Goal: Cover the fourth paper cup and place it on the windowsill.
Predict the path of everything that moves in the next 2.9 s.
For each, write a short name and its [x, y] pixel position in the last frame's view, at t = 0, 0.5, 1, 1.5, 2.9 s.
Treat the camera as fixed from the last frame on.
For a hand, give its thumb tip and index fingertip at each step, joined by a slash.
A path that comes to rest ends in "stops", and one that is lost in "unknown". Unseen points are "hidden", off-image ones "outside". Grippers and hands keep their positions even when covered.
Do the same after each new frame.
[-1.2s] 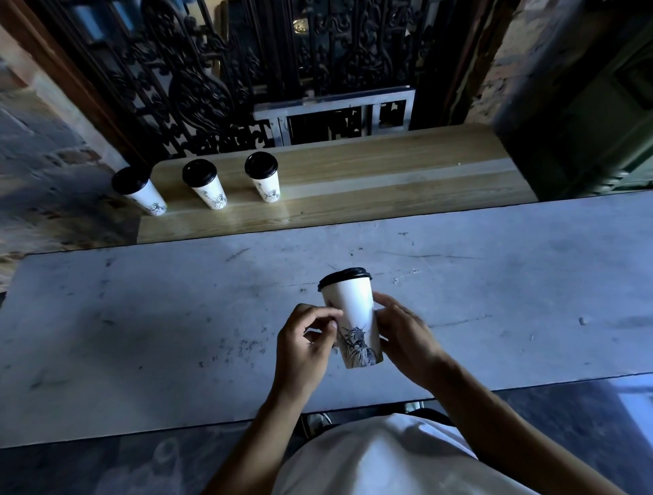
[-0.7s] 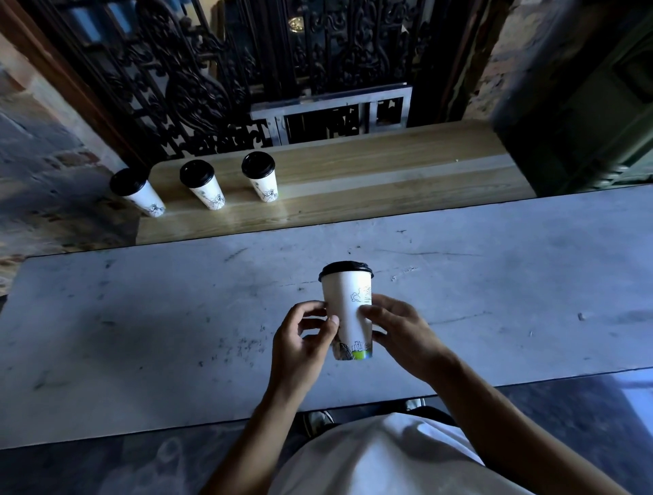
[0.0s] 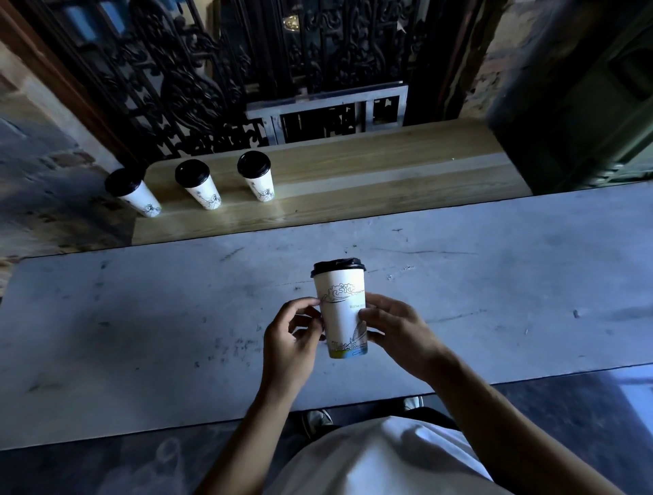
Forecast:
white paper cup with black lid: [342, 308] [343, 300] [342, 302] [345, 297] [343, 223]
left hand: [314, 319]/[319, 306] [330, 316]/[323, 299] [320, 314]/[322, 302] [340, 307]/[332, 298] [337, 246]/[332, 227]
right hand: [361, 314]/[345, 300] [369, 308]/[358, 289] [363, 314]/[356, 288] [360, 317]/[364, 284] [356, 242]/[354, 217]

